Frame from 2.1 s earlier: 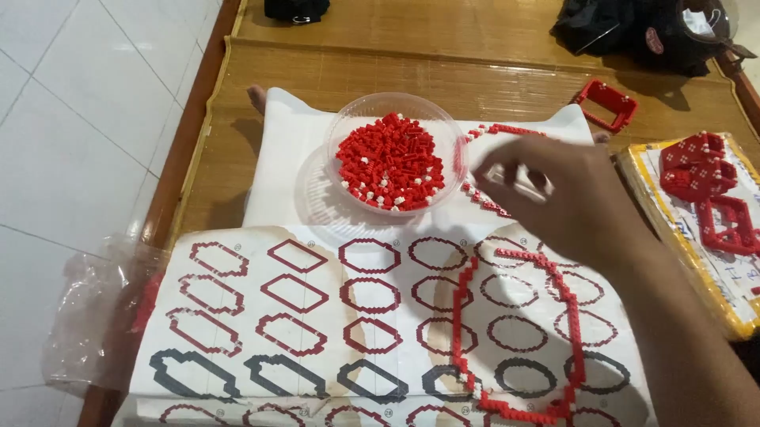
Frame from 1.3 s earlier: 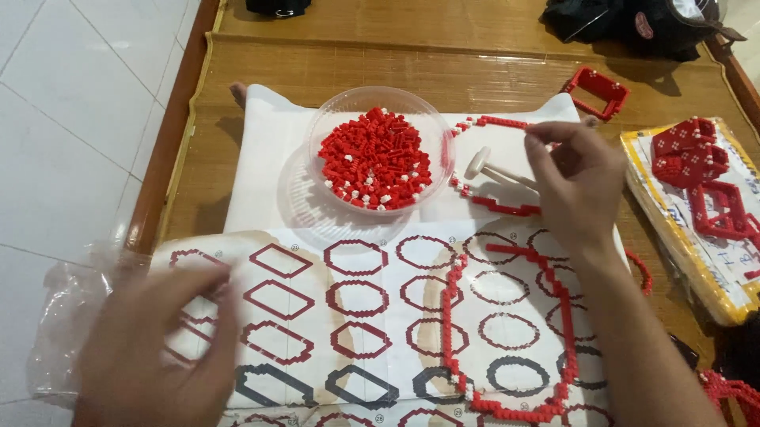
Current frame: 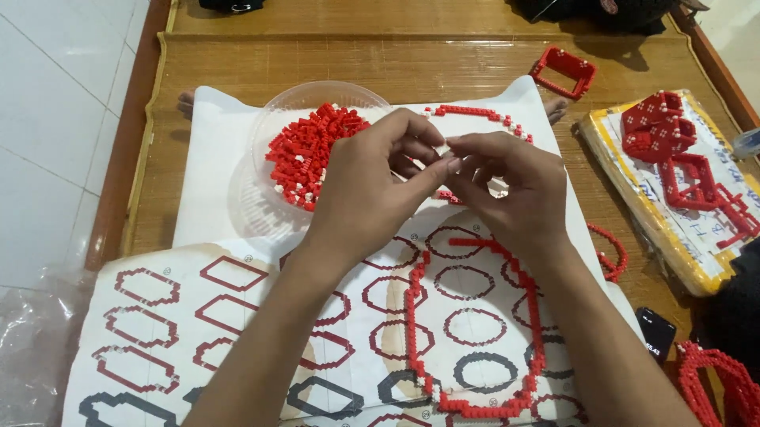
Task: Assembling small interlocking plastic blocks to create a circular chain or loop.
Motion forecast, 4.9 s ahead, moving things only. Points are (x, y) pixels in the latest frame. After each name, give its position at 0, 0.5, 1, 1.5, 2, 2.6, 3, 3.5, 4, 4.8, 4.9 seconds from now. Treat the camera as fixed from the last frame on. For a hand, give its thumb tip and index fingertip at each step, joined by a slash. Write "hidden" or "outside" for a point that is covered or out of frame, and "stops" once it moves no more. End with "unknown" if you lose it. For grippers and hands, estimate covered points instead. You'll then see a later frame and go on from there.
tiny white block: (445, 151) (462, 153) (458, 159) (445, 279) (445, 282) (447, 280) (446, 281) (444, 282) (432, 255) (426, 259) (426, 259)
left hand: (457, 164)/(443, 152) (432, 257)/(421, 242) (419, 281)/(412, 272) (413, 285)/(418, 263) (415, 285)/(416, 275) (418, 291)/(408, 251) (420, 293)/(420, 261) (418, 292)/(425, 268) stops
right hand: (448, 172)/(451, 148) (456, 163)/(464, 141) (460, 178)/(461, 152) (447, 288)/(442, 274) (453, 294)/(446, 278) (452, 295)/(445, 275) (453, 291)/(448, 278) (454, 292)/(443, 280) (441, 262)/(436, 247) (433, 266)/(428, 256) (433, 267)/(427, 256)

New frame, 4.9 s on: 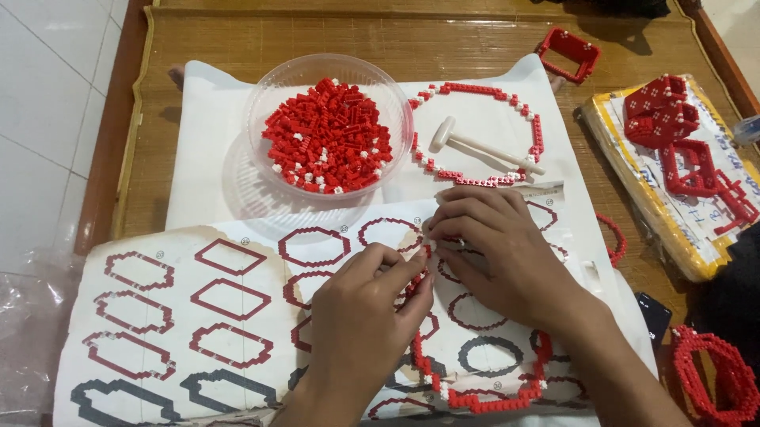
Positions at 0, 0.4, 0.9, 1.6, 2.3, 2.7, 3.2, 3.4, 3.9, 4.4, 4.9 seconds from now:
small white mallet: (479, 148) (479, 148) (479, 148) (479, 148) (479, 148) (482, 149) (481, 246) (482, 244) (488, 134) (473, 139) (473, 139)
left hand: (424, 273)/(428, 257) (424, 273)/(428, 256) (426, 273)/(428, 256) (419, 282)/(423, 266) (416, 285)/(420, 270) (425, 277)/(426, 258) (427, 274)/(421, 276) (428, 274)/(425, 265) (425, 276)/(426, 259) (420, 278)/(418, 261) (421, 285)/(412, 260)
right hand: (436, 251)/(431, 239) (438, 250)/(430, 239) (437, 249)/(431, 237) (435, 246)/(432, 250) (446, 219)/(435, 224) (479, 161)/(469, 142) (479, 252)/(469, 241) (479, 252)/(465, 239) (485, 146)/(483, 122) (421, 125)/(418, 117) (361, 151)/(344, 154)

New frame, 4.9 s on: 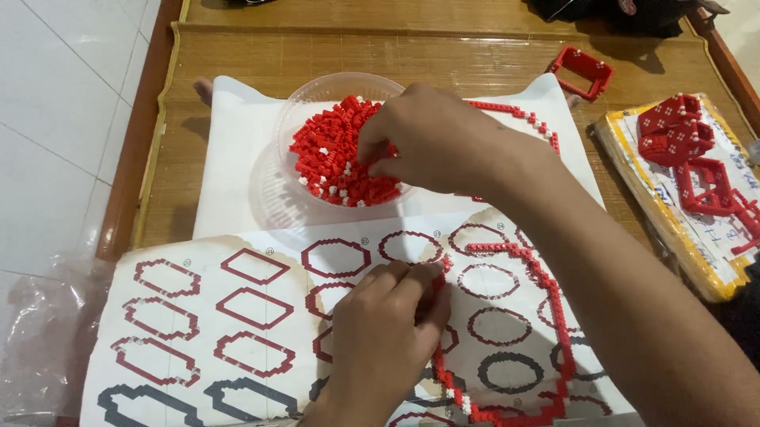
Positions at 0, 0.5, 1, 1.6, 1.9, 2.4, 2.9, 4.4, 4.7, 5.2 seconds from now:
tiny white block: hidden hidden hidden hidden hidden (373, 165) (386, 149) hidden (482, 297) (490, 304)
right hand: (384, 166)/(367, 168) (377, 169)/(357, 181) (368, 183)/(361, 196) (370, 180)/(355, 192) (383, 179)/(387, 186) (385, 172)/(383, 168) (399, 158)/(388, 152) (501, 321)/(489, 317) (495, 310)/(484, 292) (494, 323)/(490, 314)

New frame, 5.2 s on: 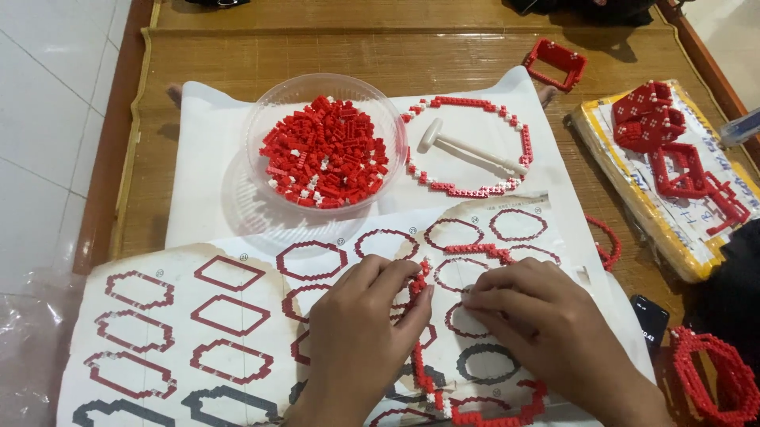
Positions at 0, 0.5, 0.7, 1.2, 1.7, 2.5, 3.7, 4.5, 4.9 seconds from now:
tiny white block: (465, 297) (462, 299) (460, 297) (440, 259) (429, 262) (430, 264) (430, 264) hidden hidden
right hand: (470, 315)/(465, 306) (473, 312)/(465, 300) (472, 306)/(463, 291) (443, 264)/(442, 257) (441, 265)/(434, 258) (441, 265)/(433, 257) (444, 262)/(434, 257) (437, 261)/(437, 266) (481, 241)/(468, 221)

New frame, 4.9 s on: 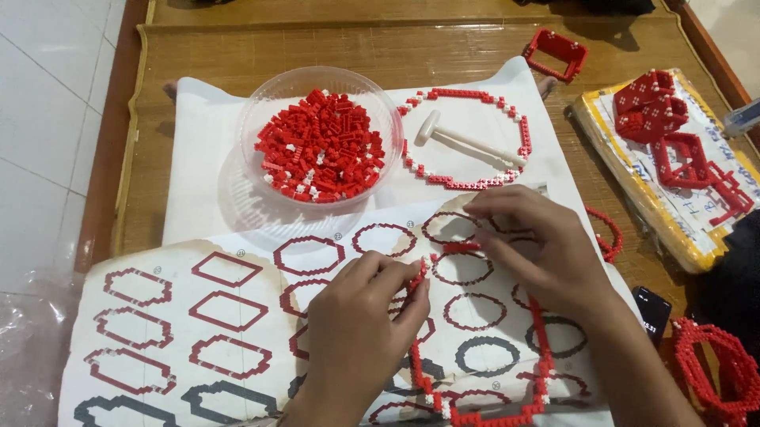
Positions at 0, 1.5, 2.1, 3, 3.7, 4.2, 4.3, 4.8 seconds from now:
red and white block loop under construction: (480, 334) (361, 317) stops
tiny red block: hidden hidden hidden hidden hidden (395, 207) (402, 252) (427, 323)
left hand: (419, 282)/(417, 271) (392, 268)/(415, 261) (379, 266)/(403, 249) (340, 148)/(353, 144) (336, 177)/(341, 161) (385, 219)/(398, 202) (395, 267)/(404, 238) (427, 332)/(389, 315)
right hand: (479, 234)/(466, 214) (472, 271)/(462, 244) (476, 262)/(467, 243) (437, 126)/(435, 120) (474, 109)/(464, 101) (482, 94)/(480, 85) (499, 87)/(494, 75) (436, 337)/(431, 321)

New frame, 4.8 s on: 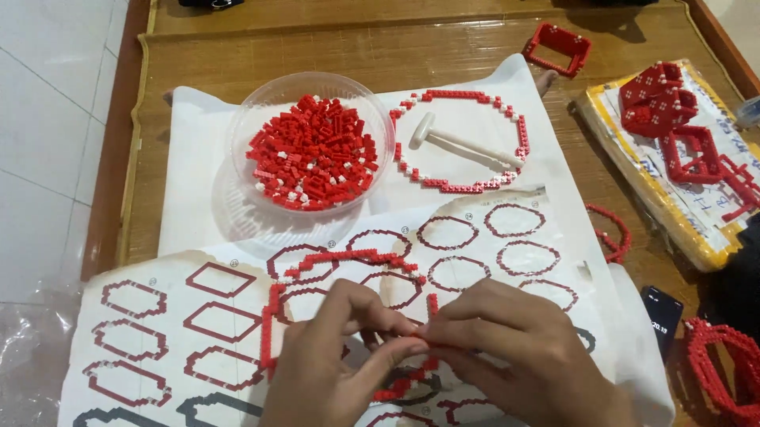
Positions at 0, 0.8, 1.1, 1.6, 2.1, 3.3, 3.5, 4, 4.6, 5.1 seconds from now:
red and white block loop under construction: (349, 329) (399, 346) (447, 346) (451, 344) (449, 346) (449, 349) stops
tiny red block: (420, 332) (482, 251) (434, 277) (405, 269) (404, 269) (403, 268) (409, 271) stops
left hand: (422, 342)/(382, 324) (385, 276)/(387, 261) (394, 291)/(388, 272) (391, 288)/(391, 280) (391, 286)/(390, 277) (393, 288)/(392, 280) (394, 287)/(391, 282) (403, 279)/(401, 250) (403, 276)/(410, 251) (403, 276)/(409, 254)
right hand: (430, 348)/(424, 331) (486, 266)/(482, 250) (442, 287)/(435, 272) (419, 275)/(412, 267) (418, 275)/(412, 268) (436, 281)/(409, 272) (475, 234)/(448, 230) (499, 213)/(477, 202) (505, 210)/(488, 195) (500, 212)/(482, 195)

